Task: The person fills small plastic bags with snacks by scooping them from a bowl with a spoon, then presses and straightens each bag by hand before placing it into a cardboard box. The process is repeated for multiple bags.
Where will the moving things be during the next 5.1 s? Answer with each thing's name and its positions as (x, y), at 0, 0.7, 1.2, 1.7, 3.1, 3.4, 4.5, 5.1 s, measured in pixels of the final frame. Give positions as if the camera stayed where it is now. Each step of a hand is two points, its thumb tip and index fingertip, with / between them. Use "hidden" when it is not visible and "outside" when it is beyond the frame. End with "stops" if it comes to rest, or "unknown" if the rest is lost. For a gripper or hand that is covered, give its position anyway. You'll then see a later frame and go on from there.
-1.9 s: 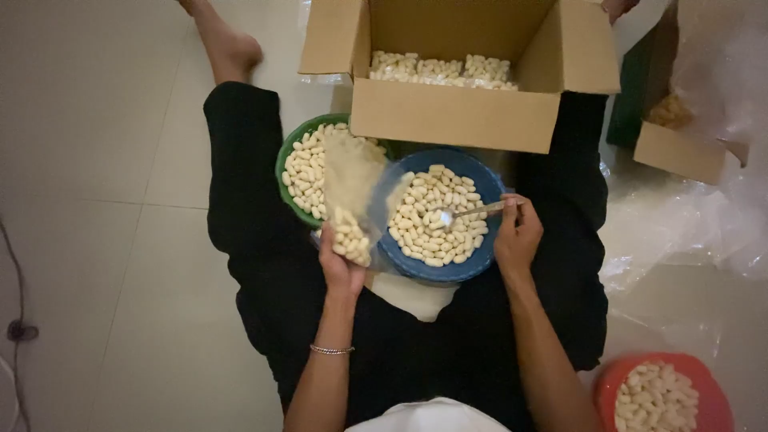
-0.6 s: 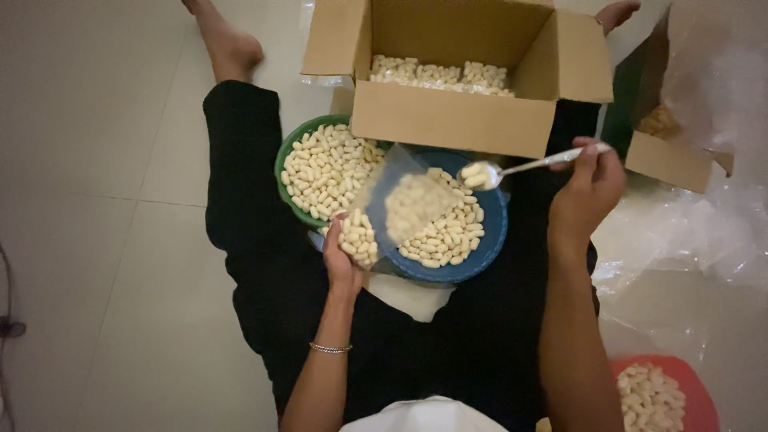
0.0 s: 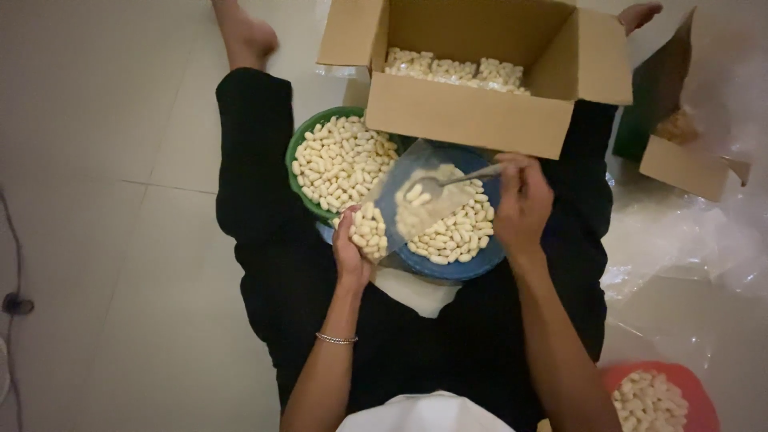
clear plastic bag of snacks: (396, 209) (387, 208) (384, 204) (385, 204) (403, 213) (402, 214) (378, 198) (370, 203)
metal spoon: (462, 179) (482, 201) (472, 213) (483, 219) (498, 153) (507, 149) (537, 179) (481, 203)
left hand: (346, 210)/(357, 203) (337, 208)/(348, 203) (331, 209)/(347, 205) (334, 208)/(348, 204) (347, 215)/(361, 211) (348, 214)/(361, 211) (340, 213)/(362, 202) (339, 225)/(348, 208)
right hand: (517, 162)/(500, 162) (524, 202)/(514, 199) (514, 201)/(501, 203) (529, 205)/(516, 207) (564, 112)/(537, 118) (573, 111)/(547, 115) (600, 187)/(583, 176) (522, 204)/(513, 198)

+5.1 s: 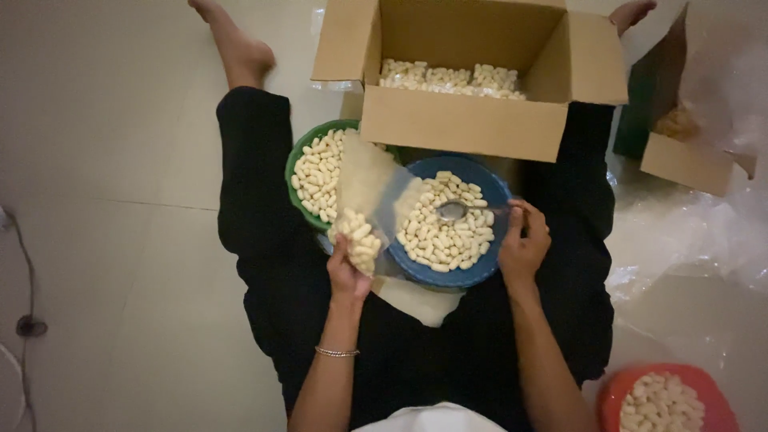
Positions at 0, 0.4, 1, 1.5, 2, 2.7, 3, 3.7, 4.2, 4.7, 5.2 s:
clear plastic bag of snacks: (367, 211) (378, 213) (380, 213) (380, 212) (385, 215) (395, 220) (395, 218) (360, 209) (366, 206) (379, 210) (399, 212)
metal spoon: (478, 209) (467, 218) (464, 223) (459, 234) (499, 216) (519, 155) (477, 166) (474, 215) (484, 203) (476, 219) (536, 184)
left hand: (337, 234)/(346, 217) (325, 219)/(349, 200) (332, 218)/(344, 202) (331, 217)/(344, 202) (336, 217)/(348, 202) (344, 218)/(358, 206) (346, 219)/(359, 206) (327, 228)/(344, 211) (332, 224)/(345, 207) (334, 226)/(351, 211) (347, 223)/(359, 209)
right hand: (518, 208)/(509, 203) (499, 207)/(490, 209) (501, 208)/(490, 215) (492, 211)/(482, 220) (549, 193)/(531, 192) (588, 121)/(563, 122) (528, 131)/(516, 140) (518, 203)/(507, 203) (521, 203)/(511, 201) (513, 201)/(501, 203) (591, 172)/(574, 169)

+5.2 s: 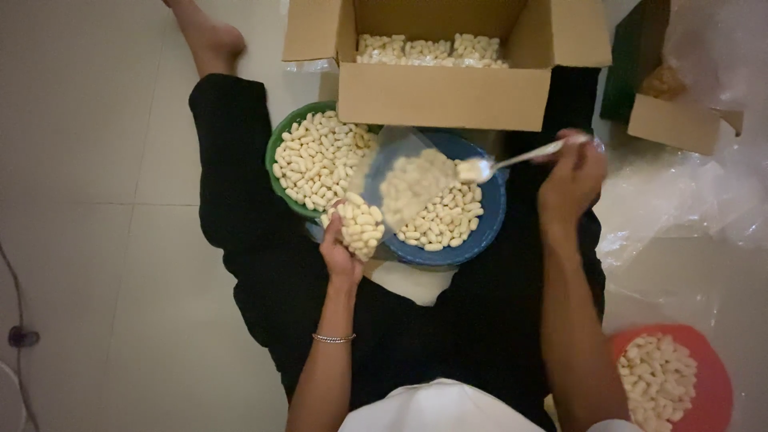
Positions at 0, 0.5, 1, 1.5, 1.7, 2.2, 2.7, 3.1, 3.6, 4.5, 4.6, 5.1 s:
clear plastic bag of snacks: (383, 198) (383, 199) (377, 201) (352, 194) (347, 194) (352, 194) (358, 194) (362, 194) (365, 194) (371, 198) stops
metal spoon: (518, 158) (491, 116) (461, 119) (470, 186) (456, 199) (458, 198) (461, 180) (451, 195) (451, 196) (510, 150) (521, 131) (478, 131)
left hand: (329, 212)/(342, 197) (337, 217)/(347, 197) (327, 213)/(339, 199) (323, 220)/(334, 203) (322, 218)/(329, 201) (328, 220)/(333, 204) (332, 222)/(333, 204) (334, 220)/(334, 203) (337, 217)/(337, 202) (342, 213)/(342, 196) (346, 226)/(341, 199) (346, 219)/(338, 197)
right hand: (574, 141)/(557, 140) (554, 77)/(539, 73) (538, 108)/(512, 106) (514, 177)/(503, 178) (490, 182)/(483, 187) (493, 180)/(486, 181) (499, 178)/(491, 176) (486, 181)/(478, 185) (484, 184)/(476, 188) (571, 129)/(555, 128) (590, 107)/(577, 104) (537, 101)/(522, 99)

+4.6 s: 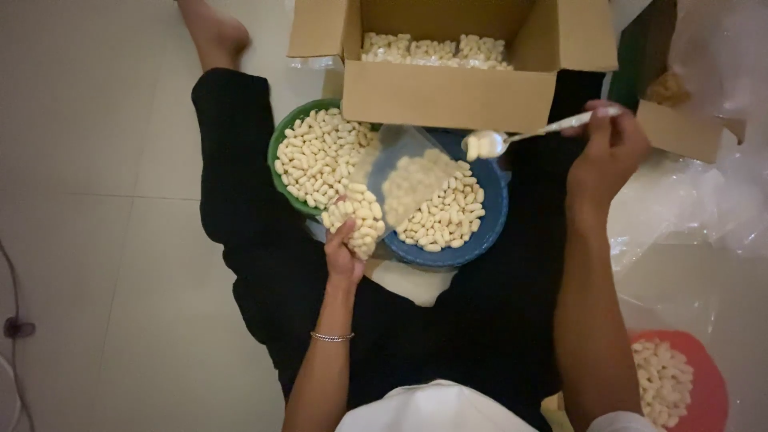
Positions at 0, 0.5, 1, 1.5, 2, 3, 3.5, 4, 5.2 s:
clear plastic bag of snacks: (378, 196) (381, 195) (384, 196) (401, 126) (398, 132) (354, 186) (359, 190) (374, 198) (346, 180)
metal spoon: (532, 133) (488, 132) (495, 115) (474, 196) (469, 199) (449, 200) (463, 201) (534, 135) (514, 142)
left hand: (352, 224)/(347, 198) (352, 217)/(345, 195) (353, 216)/(343, 196) (391, 211)/(350, 153) (378, 201)/(339, 141) (316, 204)/(332, 185) (323, 202)/(342, 186) (340, 212)/(358, 194) (321, 213)/(336, 193)
right hand: (602, 110)/(589, 108) (550, 103)/(534, 101) (569, 120)/(556, 112) (526, 181)/(514, 181) (515, 186)/(505, 188) (483, 193)/(478, 193) (504, 188)/(494, 189) (602, 123)/(587, 114) (584, 147)/(572, 139)

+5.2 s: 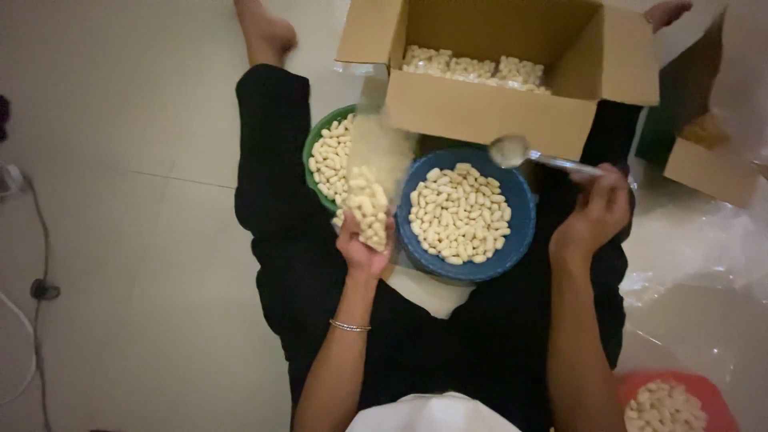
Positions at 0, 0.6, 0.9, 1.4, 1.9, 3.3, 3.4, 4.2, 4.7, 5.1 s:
clear plastic bag of snacks: (373, 182) (452, 165) (482, 197) (478, 211) (457, 218) (480, 217) (482, 216) (478, 223) (475, 212) (482, 243)
metal spoon: (547, 160) (478, 218) stops
left hand: (346, 212)/(361, 194) (432, 223)/(438, 218) (459, 257)/(455, 224) (467, 244)/(445, 193) (436, 200)/(427, 222) (483, 246)/(467, 214) (480, 241)/(467, 212) (456, 212)/(447, 205) (455, 231)/(448, 196) (453, 203)/(443, 225)
right hand: (615, 171)/(603, 162) (630, 210)/(627, 207) (521, 230)/(525, 183) (499, 204)/(488, 212) (473, 217)/(476, 211) (519, 197)/(504, 203) (531, 194)/(512, 199) (505, 202)/(510, 196) (510, 229)/(503, 199) (528, 206)/(507, 218)

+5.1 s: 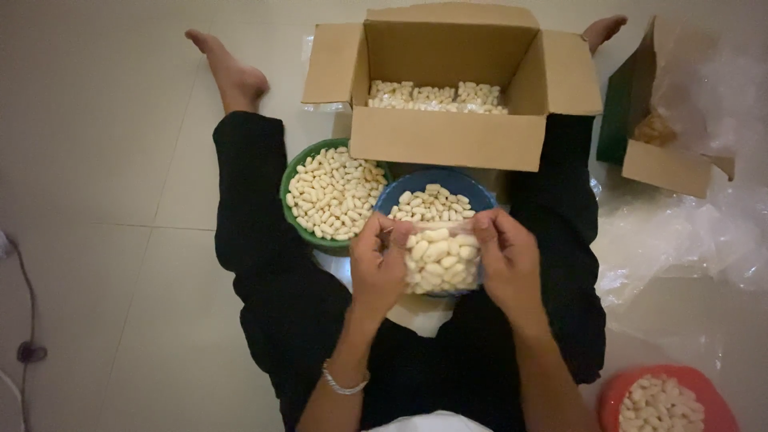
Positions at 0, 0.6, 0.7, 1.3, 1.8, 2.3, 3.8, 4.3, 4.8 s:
clear plastic bag of snacks: (440, 257) (454, 255) (451, 256) (450, 265) (448, 193) (438, 39) (387, 92) (390, 102) (396, 61)
left hand: (408, 221)/(404, 243) (459, 256)/(438, 240) (456, 255)/(435, 241) (448, 253)/(434, 247) (427, 180)/(427, 195) (434, 23)/(417, 51) (406, 134)/(397, 126) (405, 140)/(396, 130) (354, 170)/(349, 150)
right hand: (478, 219)/(463, 231) (475, 233)/(470, 240) (469, 235)/(466, 246) (490, 241)/(468, 267) (476, 178)/(464, 200) (461, 17)/(459, 42) (391, 120)/(380, 115) (398, 130)/(392, 115) (576, 100)/(581, 93)

